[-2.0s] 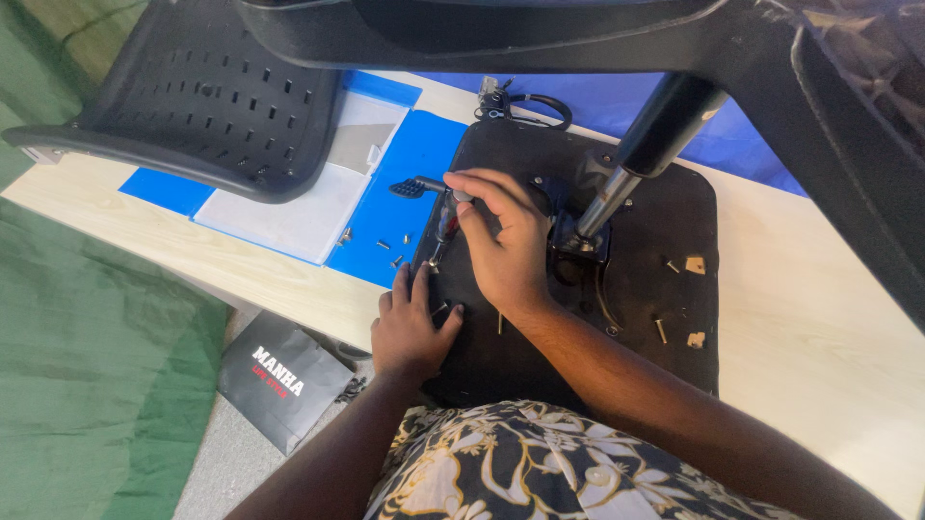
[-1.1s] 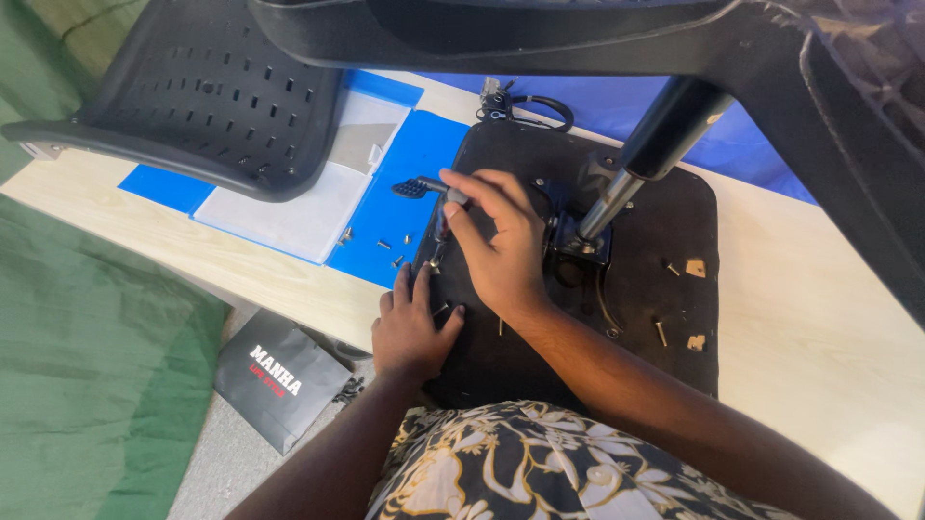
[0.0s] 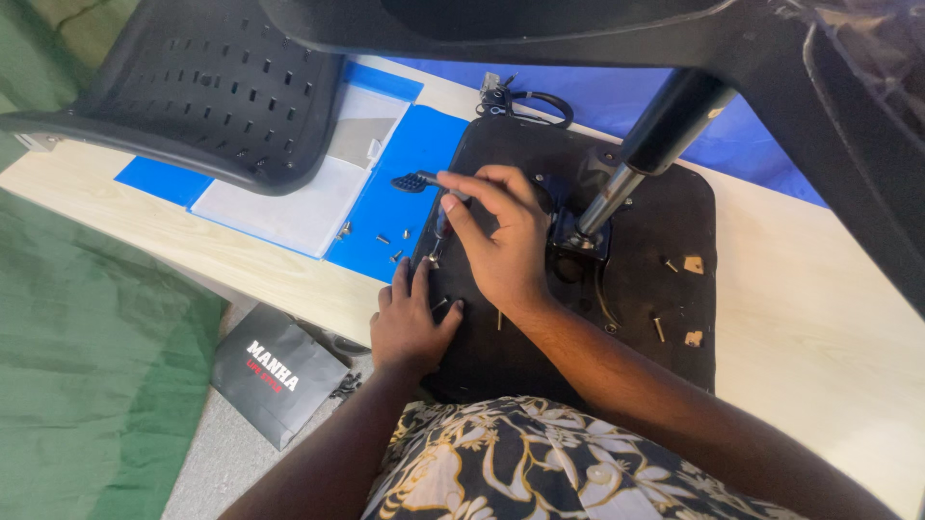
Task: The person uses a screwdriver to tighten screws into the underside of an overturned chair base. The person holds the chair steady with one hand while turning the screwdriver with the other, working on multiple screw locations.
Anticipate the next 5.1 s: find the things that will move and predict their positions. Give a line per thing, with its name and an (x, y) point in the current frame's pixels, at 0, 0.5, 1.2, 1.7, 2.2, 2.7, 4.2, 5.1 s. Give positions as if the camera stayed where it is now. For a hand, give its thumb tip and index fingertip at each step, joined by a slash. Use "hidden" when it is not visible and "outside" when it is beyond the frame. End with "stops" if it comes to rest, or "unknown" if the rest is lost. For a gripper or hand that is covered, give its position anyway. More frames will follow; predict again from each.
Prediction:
right hand: (448, 201)/(445, 177) (450, 203)/(450, 182) (449, 203)/(450, 180) (446, 202)/(446, 180) (445, 203)/(448, 181) (462, 198)/(448, 175) (447, 201)/(452, 176) (467, 196)/(454, 169)

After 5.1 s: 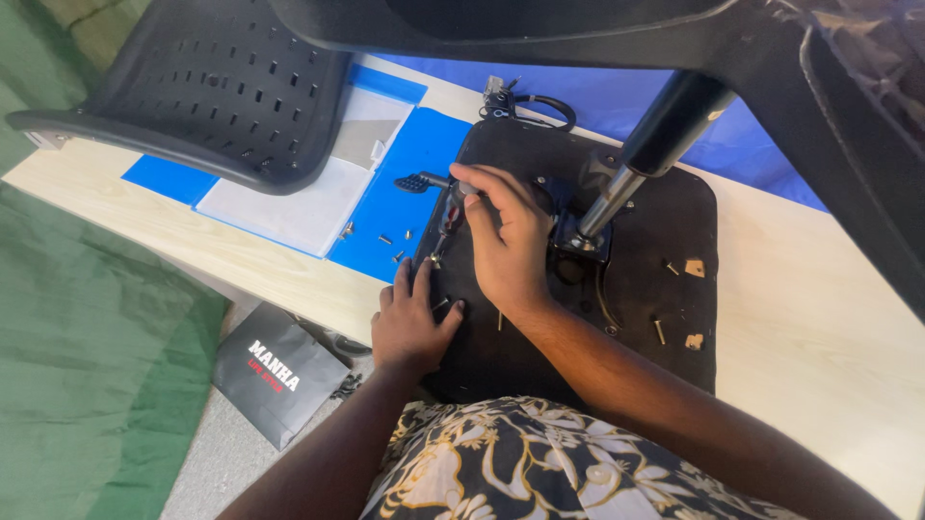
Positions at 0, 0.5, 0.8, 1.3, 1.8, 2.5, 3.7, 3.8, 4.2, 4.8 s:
right hand: (469, 195)/(457, 168) (463, 192)/(460, 162) (448, 203)/(448, 179) (453, 198)/(451, 172) (465, 193)/(451, 167) (448, 199)/(451, 175) (450, 199)/(454, 170) (457, 199)/(461, 161) (447, 202)/(449, 175) (441, 205)/(444, 180)

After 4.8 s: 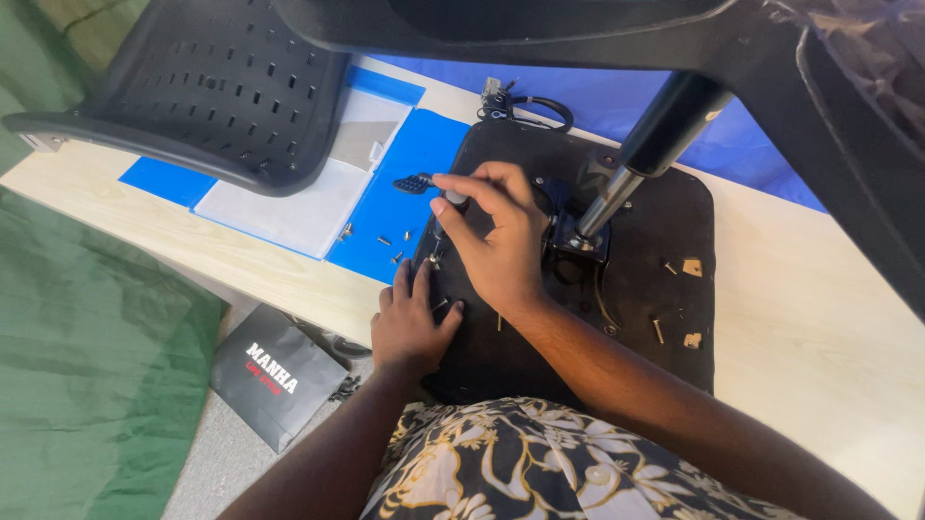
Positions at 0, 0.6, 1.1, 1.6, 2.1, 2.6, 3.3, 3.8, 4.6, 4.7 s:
screwdriver with red and grey handle: (442, 222) (442, 222) (444, 216) (448, 216) (448, 215) (450, 215) (516, 158) (508, 150) (494, 147) (494, 148)
small metal screw: (434, 259) (433, 260) (435, 262) (435, 260) (434, 258) (434, 260) (460, 260) stops
left hand: (459, 309)/(421, 261) (460, 310)/(421, 263) (459, 311)/(420, 262) (459, 310)/(422, 261) (461, 310)/(422, 260) (459, 311)/(434, 265) (458, 308)/(460, 273) (465, 243)/(455, 183) (458, 235)/(455, 173) (464, 236)/(454, 171)
right hand: (440, 204)/(442, 179) (440, 205)/(443, 176) (452, 197)/(446, 166) (454, 197)/(449, 158) (455, 195)/(450, 159) (453, 197)/(450, 164) (543, 135)/(560, 96) (519, 139)/(529, 106) (502, 137)/(508, 102) (500, 138)/(508, 104)

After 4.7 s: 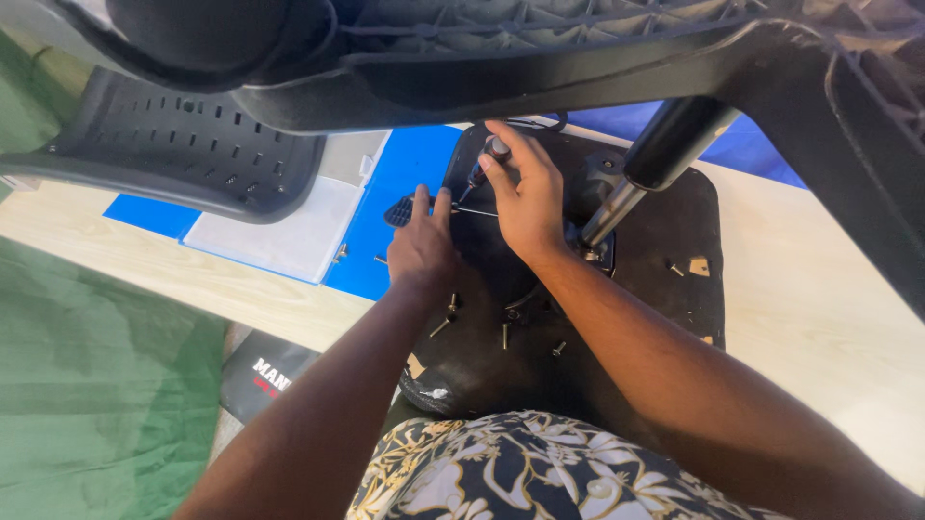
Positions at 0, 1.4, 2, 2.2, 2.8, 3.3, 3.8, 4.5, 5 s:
left hand: (454, 255)/(441, 189) (475, 271)/(446, 232) (480, 276)/(448, 230) stops

